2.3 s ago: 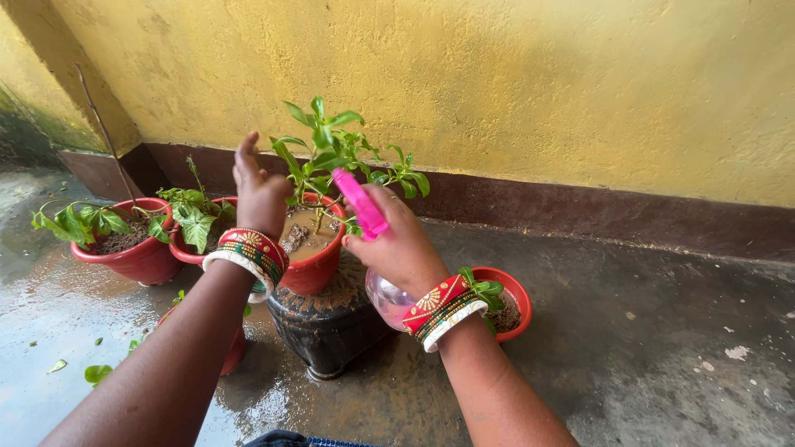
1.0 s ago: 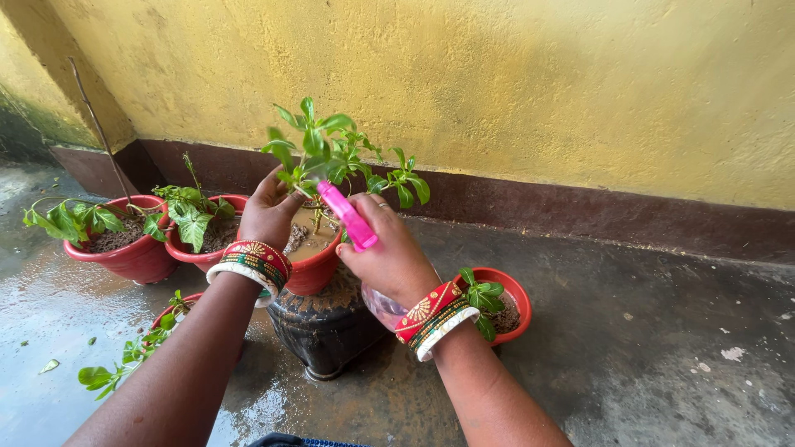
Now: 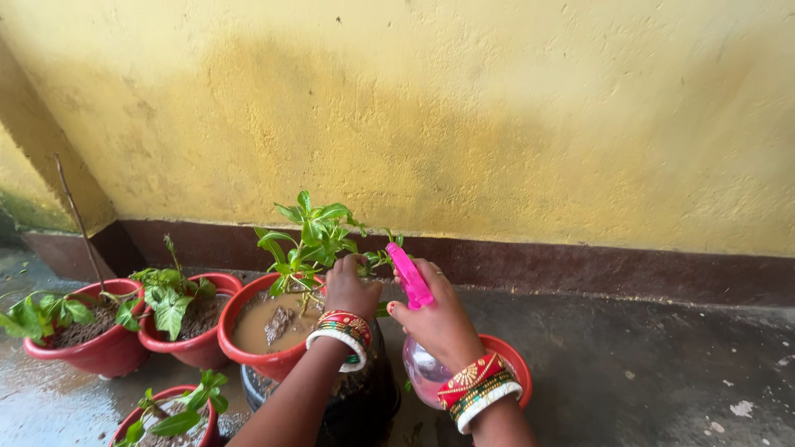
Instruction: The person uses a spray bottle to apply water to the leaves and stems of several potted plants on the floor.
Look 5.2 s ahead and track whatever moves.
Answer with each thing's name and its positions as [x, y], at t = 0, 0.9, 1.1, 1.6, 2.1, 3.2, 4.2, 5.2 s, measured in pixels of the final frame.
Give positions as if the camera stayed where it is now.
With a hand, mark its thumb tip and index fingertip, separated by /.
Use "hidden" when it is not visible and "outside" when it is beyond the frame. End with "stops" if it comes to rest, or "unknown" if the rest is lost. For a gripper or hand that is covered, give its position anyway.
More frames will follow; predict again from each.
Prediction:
clear spray bottle with pink trigger: [421, 309] [406, 316] [407, 318] [407, 318] [404, 319] [405, 329] [414, 365] [390, 358]
red pot with tall leafy plant: [276, 323] [276, 323] [276, 323] [278, 318] [281, 301] [292, 298] stops
left hand: [375, 284]/[362, 259] [336, 258]/[339, 239] [340, 263]/[339, 245] [272, 330]/[212, 348] [251, 323]/[234, 313] [289, 316]/[295, 311] [357, 290]/[330, 268] [321, 286]/[315, 272]
right hand: [391, 305]/[398, 270] [384, 311]/[389, 280] [384, 314]/[389, 278] [384, 310]/[389, 277] [373, 310]/[383, 271] [368, 322]/[371, 274] [378, 352]/[389, 306] [359, 356]/[367, 305]

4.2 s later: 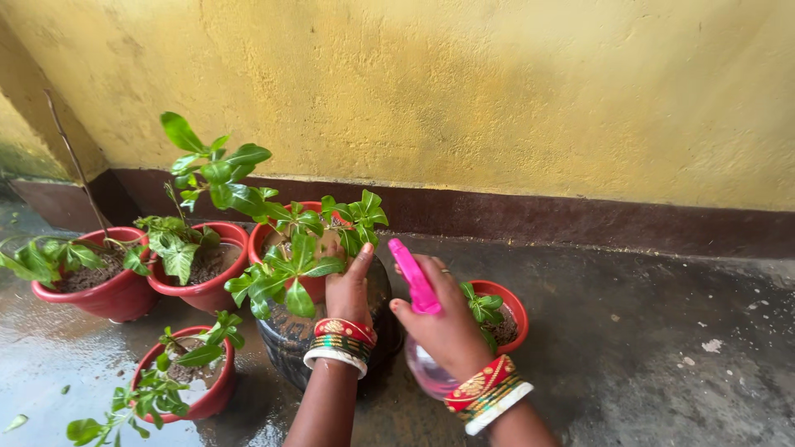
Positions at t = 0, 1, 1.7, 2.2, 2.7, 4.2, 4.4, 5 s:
clear spray bottle with pink trigger: [427, 314] [403, 308] [383, 301] [396, 301] [398, 297] [402, 291] [409, 284] [409, 282]
left hand: [367, 245]/[338, 224] [329, 242]/[321, 229] [321, 254]/[307, 241] [325, 263]/[303, 228] [325, 251]/[320, 228] [330, 255]/[309, 237] [335, 256]/[319, 238] [339, 259]/[323, 243]
right hand: [392, 302]/[403, 259] [373, 306]/[380, 258] [357, 307]/[352, 274] [369, 311]/[368, 264] [371, 309]/[367, 268] [377, 295]/[360, 260] [374, 291]/[370, 256] [379, 285]/[373, 254]

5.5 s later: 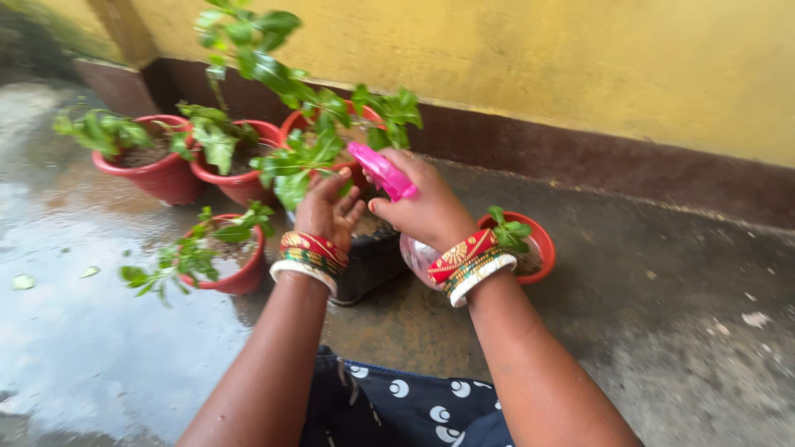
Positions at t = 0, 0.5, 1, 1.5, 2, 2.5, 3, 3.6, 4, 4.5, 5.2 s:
clear spray bottle with pink trigger: [405, 202] [381, 223] [379, 229] [374, 248] [380, 252] [380, 237] [378, 237] [375, 238] [382, 242] [372, 242] [390, 244]
left hand: [340, 178]/[320, 172] [304, 177]/[313, 165] [322, 179]/[326, 167] [333, 184]/[334, 169] [334, 179]/[337, 159] [325, 175]/[332, 168] [298, 150]/[307, 141] [325, 169]/[327, 161] [328, 176]/[323, 159] [324, 175]/[307, 166] [330, 180]/[311, 165]
right hand: [372, 204]/[376, 153] [339, 218]/[343, 173] [342, 231]/[343, 197] [340, 245]/[334, 208] [341, 245]/[336, 204] [336, 238]/[339, 196] [335, 238]/[337, 189] [332, 241]/[330, 199] [343, 242]/[339, 207] [337, 240]/[336, 211] [356, 241]/[355, 209]

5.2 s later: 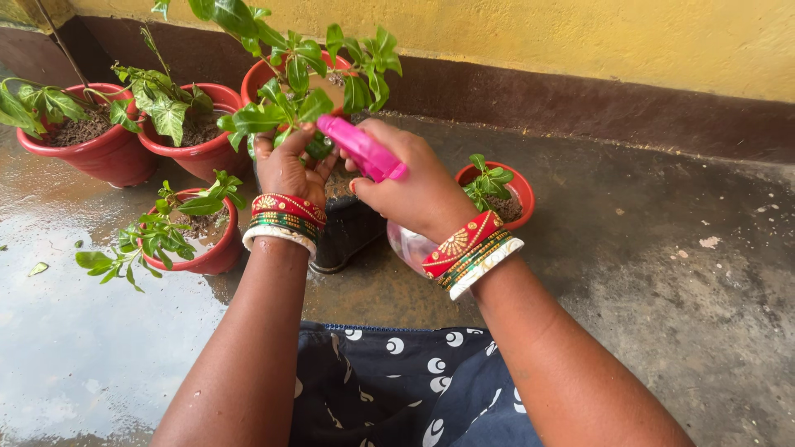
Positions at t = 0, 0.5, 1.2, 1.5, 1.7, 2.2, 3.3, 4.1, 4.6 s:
left hand: [308, 127]/[284, 112] [287, 104]/[283, 101] [315, 115]/[310, 104] [304, 121]/[303, 109] [302, 116]/[295, 105] [327, 116]/[328, 115] [311, 112]/[296, 112] [310, 100]/[286, 91] [312, 104]/[296, 99]
right hand: [354, 184]/[348, 150] [336, 184]/[332, 138] [330, 171]/[323, 132] [328, 167]/[328, 125] [326, 169]/[319, 121] [327, 168]/[319, 125] [338, 164]/[338, 125] [357, 167]/[353, 126] [342, 164]/[339, 122]

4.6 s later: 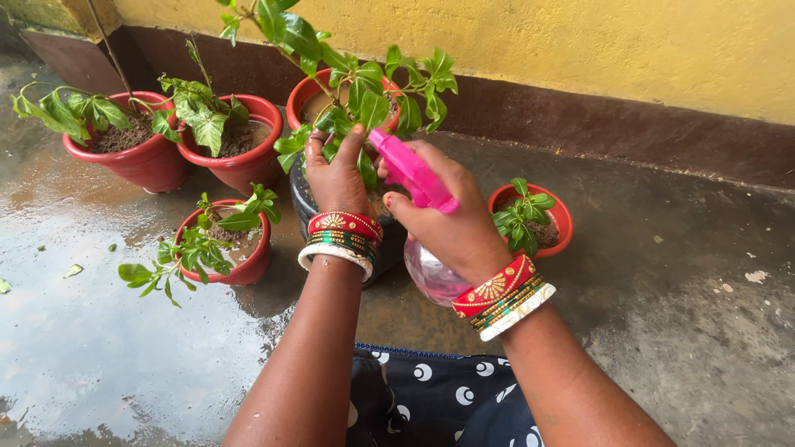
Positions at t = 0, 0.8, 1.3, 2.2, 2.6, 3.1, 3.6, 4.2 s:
clear spray bottle with pink trigger: [435, 212] [435, 217] [439, 211] [421, 212] [413, 209] [418, 220] [428, 213] [439, 215]
left hand: [355, 129]/[339, 123] [355, 134]/[341, 120] [366, 133]/[340, 110] [333, 128]/[333, 108] [341, 134]/[338, 101] [336, 161]/[304, 124] [357, 166]/[318, 129] [353, 153]/[322, 138]
right hand: [388, 197]/[388, 155] [392, 195]/[386, 163] [392, 192]/[392, 153] [378, 194]/[384, 150] [379, 200]/[383, 167] [380, 214]/[385, 181] [383, 203]/[385, 168] [384, 196]/[384, 164]

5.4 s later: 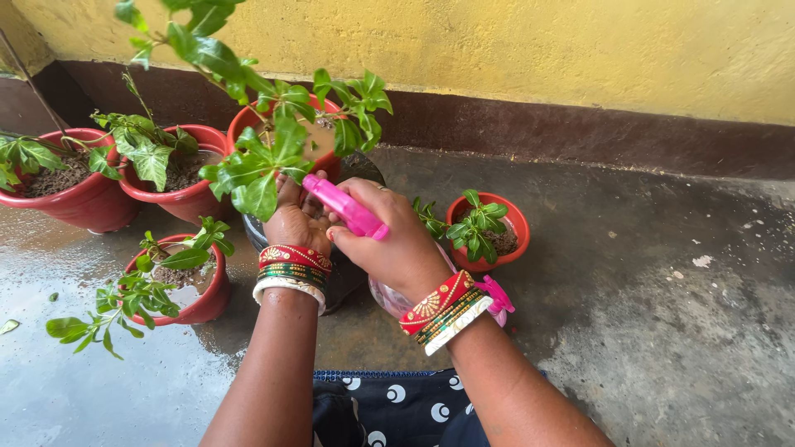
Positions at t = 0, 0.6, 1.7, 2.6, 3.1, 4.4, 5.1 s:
clear spray bottle with pink trigger: [375, 240] [385, 233] [358, 252] [391, 229] [401, 229] [349, 247] [345, 252]
left hand: [293, 164]/[292, 150] [332, 177]/[328, 162] [251, 168]/[236, 138] [259, 83]/[212, 63] [206, 68]/[207, 90] [225, 156]/[171, 126] [258, 154]/[171, 96]
right hand: [332, 230]/[330, 198] [340, 215]/[344, 183] [307, 235]/[305, 206] [339, 209]/[343, 173] [345, 205]/[352, 170] [292, 231]/[297, 191] [277, 231]/[282, 186]

